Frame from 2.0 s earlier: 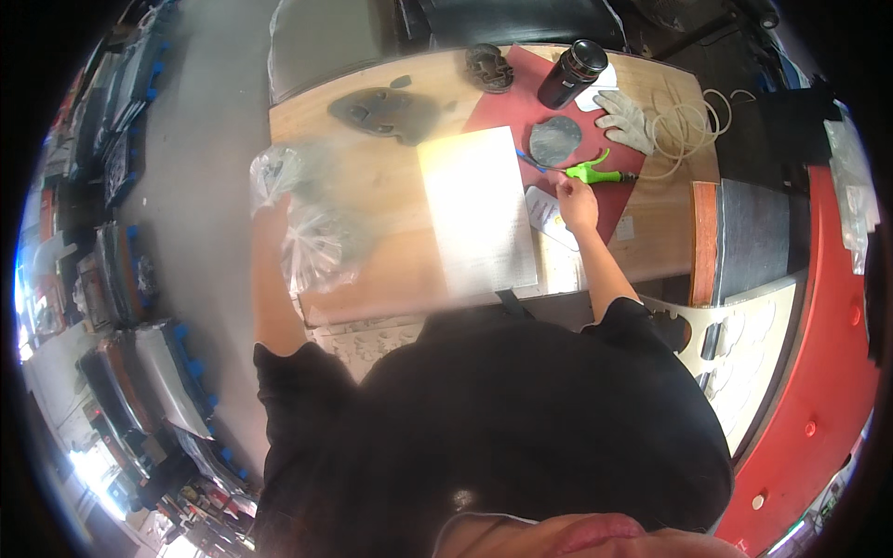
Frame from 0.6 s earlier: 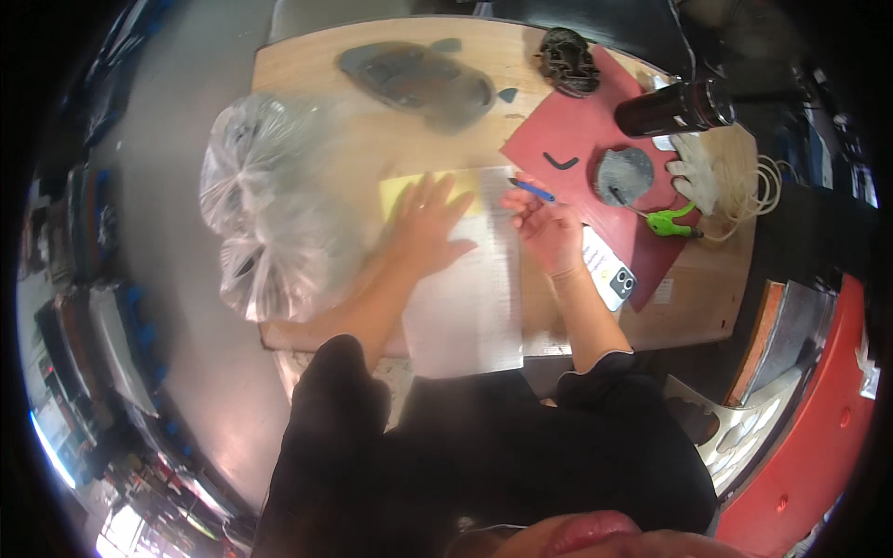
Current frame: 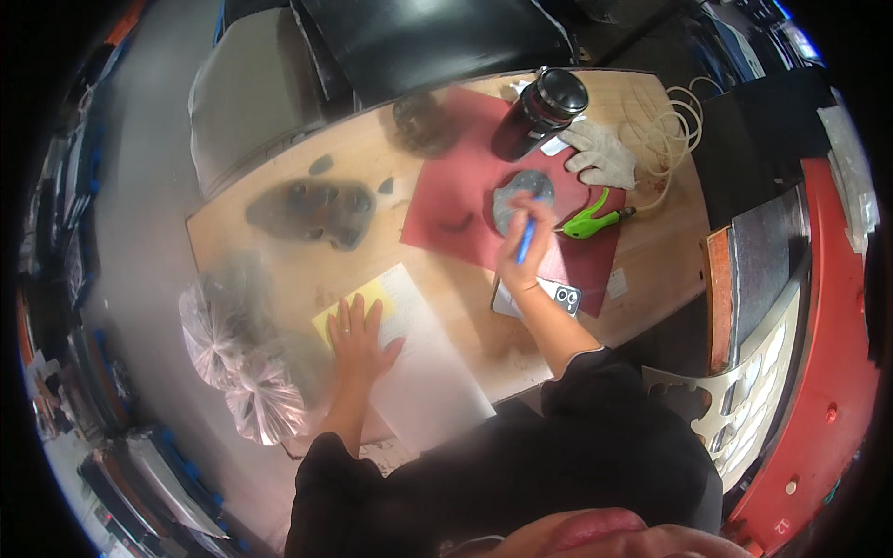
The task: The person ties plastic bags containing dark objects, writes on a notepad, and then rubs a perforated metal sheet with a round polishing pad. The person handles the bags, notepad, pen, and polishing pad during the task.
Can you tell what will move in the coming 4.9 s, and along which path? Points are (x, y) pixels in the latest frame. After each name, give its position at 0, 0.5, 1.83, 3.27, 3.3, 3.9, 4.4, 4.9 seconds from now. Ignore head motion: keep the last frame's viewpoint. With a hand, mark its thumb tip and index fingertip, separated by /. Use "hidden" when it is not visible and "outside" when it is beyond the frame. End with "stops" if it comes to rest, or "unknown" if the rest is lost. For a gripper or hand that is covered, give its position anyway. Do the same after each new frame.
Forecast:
blue pen: (526, 240) (593, 103) (681, 168) (456, 278) (455, 280) (458, 278) (438, 282) (438, 282)
small notepad with blue clip: (554, 139) (554, 139) (640, 103) (443, 212) stops
right hand: (517, 210)/(521, 202) (573, 92)/(588, 95) (660, 124)/(692, 144) (422, 281)/(418, 278) (423, 281)/(420, 278) (424, 279)/(429, 272) (403, 280)/(412, 275) (406, 280)/(412, 277)

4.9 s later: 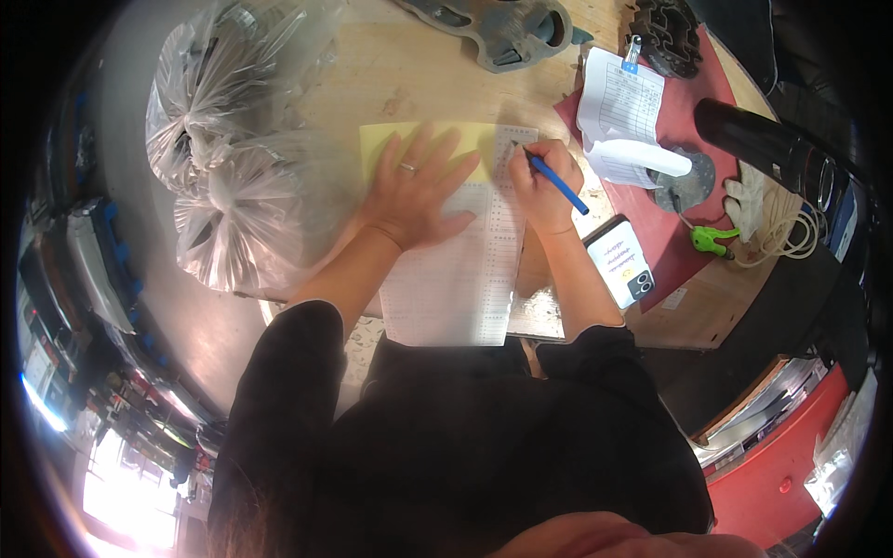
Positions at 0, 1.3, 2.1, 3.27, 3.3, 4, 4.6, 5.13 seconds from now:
blue pen: (554, 180) (557, 178) (550, 196) (541, 196) (541, 196) (551, 195) (545, 192) (544, 190)

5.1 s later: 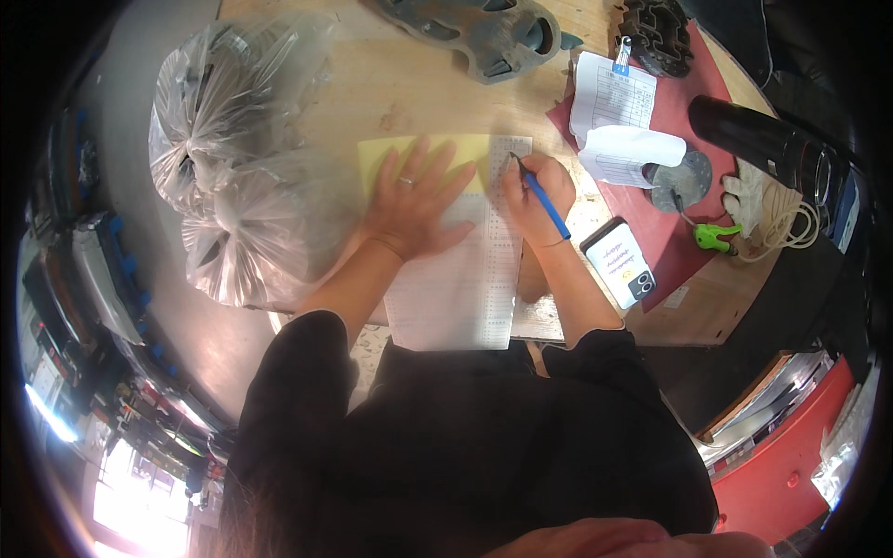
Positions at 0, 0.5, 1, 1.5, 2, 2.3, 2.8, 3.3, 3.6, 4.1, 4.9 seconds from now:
blue pen: (541, 197) (541, 196) (543, 198) (569, 193) (550, 198) (549, 197) (549, 198) (569, 208) (547, 211) (548, 204) (543, 204)
right hand: (514, 164)/(525, 169) (512, 168)/(523, 172) (510, 166)/(524, 167) (523, 166)/(537, 169) (513, 167)/(526, 165) (513, 167)/(527, 166) (513, 167)/(527, 169) (529, 176)/(543, 177) (514, 178)/(525, 175) stops

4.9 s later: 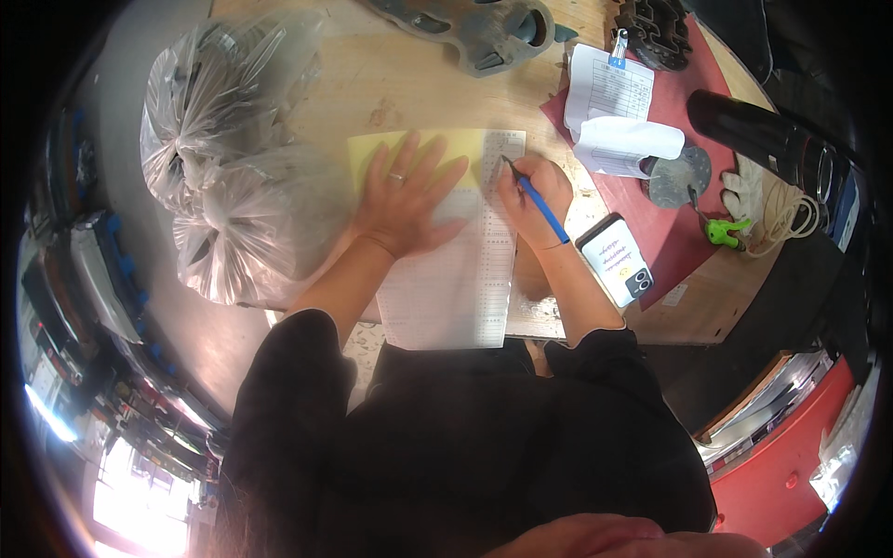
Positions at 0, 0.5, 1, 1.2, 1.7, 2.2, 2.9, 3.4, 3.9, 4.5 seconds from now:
right hand: (503, 169)/(517, 167) (509, 168)/(522, 174) (511, 175)/(524, 176) (508, 181)/(518, 182) (507, 178)/(520, 176) (504, 175)/(520, 181) (505, 174)/(521, 180) (510, 173)/(526, 178) (504, 184)/(519, 182) (502, 179)/(518, 185)

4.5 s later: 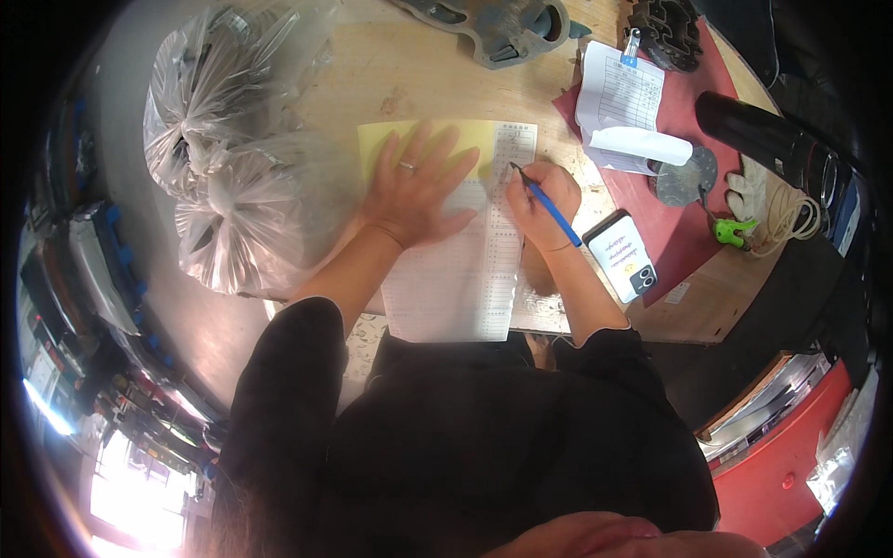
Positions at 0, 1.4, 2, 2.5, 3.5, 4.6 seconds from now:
blue pen: (547, 205) (555, 207) (572, 213) (544, 218) (553, 219) (615, 183)
right hand: (511, 172)/(528, 179) (521, 173)/(535, 181) (530, 179)/(544, 180) (510, 183)/(527, 188) (508, 182)/(522, 182) (544, 187)/(534, 178)

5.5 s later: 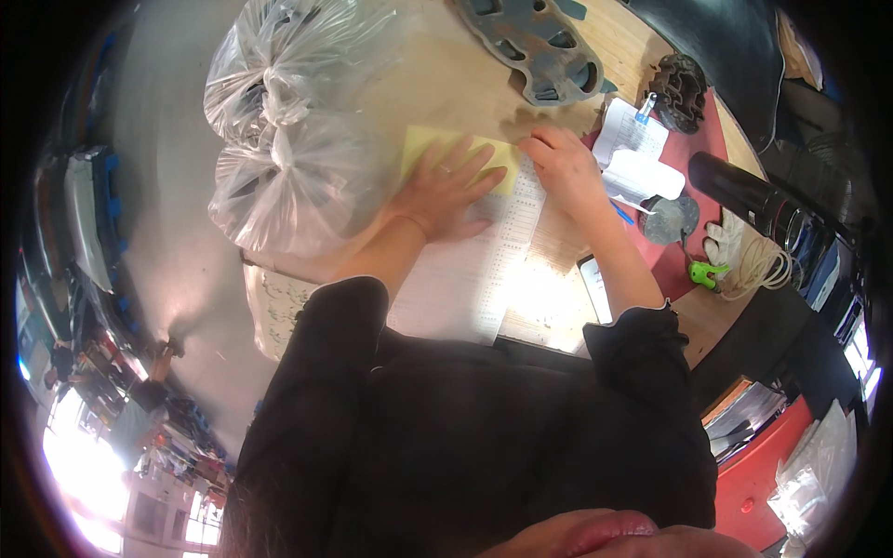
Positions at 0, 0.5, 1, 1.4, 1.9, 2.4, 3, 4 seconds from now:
right hand: (541, 158)/(526, 146) (541, 158)/(527, 144) (544, 156)/(523, 141) (541, 158)/(525, 147) (538, 156)/(526, 145) (538, 156)/(529, 148) (535, 159)/(531, 150) (592, 180)/(582, 179)

